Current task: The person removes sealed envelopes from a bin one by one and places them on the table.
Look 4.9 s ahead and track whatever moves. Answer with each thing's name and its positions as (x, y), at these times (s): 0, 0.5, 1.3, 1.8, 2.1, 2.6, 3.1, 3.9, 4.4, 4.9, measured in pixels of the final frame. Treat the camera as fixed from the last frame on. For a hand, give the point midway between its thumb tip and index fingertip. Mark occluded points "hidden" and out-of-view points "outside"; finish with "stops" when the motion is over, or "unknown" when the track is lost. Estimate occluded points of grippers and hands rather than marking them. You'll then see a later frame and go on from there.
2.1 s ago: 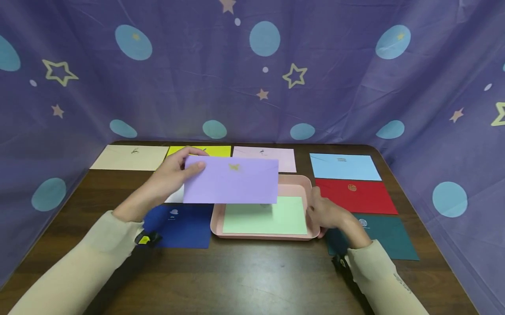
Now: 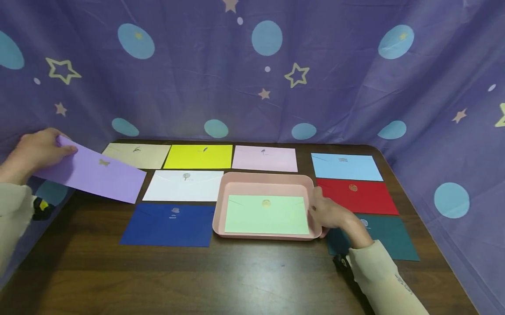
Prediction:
lavender envelope with butterfly seal: (95, 171) (107, 177) (115, 183) stops
left hand: (59, 144) (70, 152) (79, 168) (98, 176) (100, 175) (136, 153) (197, 163) (238, 203) (238, 206) (238, 208)

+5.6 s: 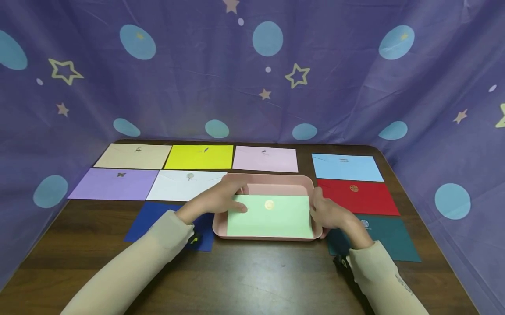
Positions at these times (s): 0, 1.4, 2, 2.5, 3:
light green envelope with gold seal: (269, 216) (251, 197) (200, 178) (162, 172) (121, 172)
left hand: (240, 204) (221, 181) (169, 162) (132, 151) (91, 149)

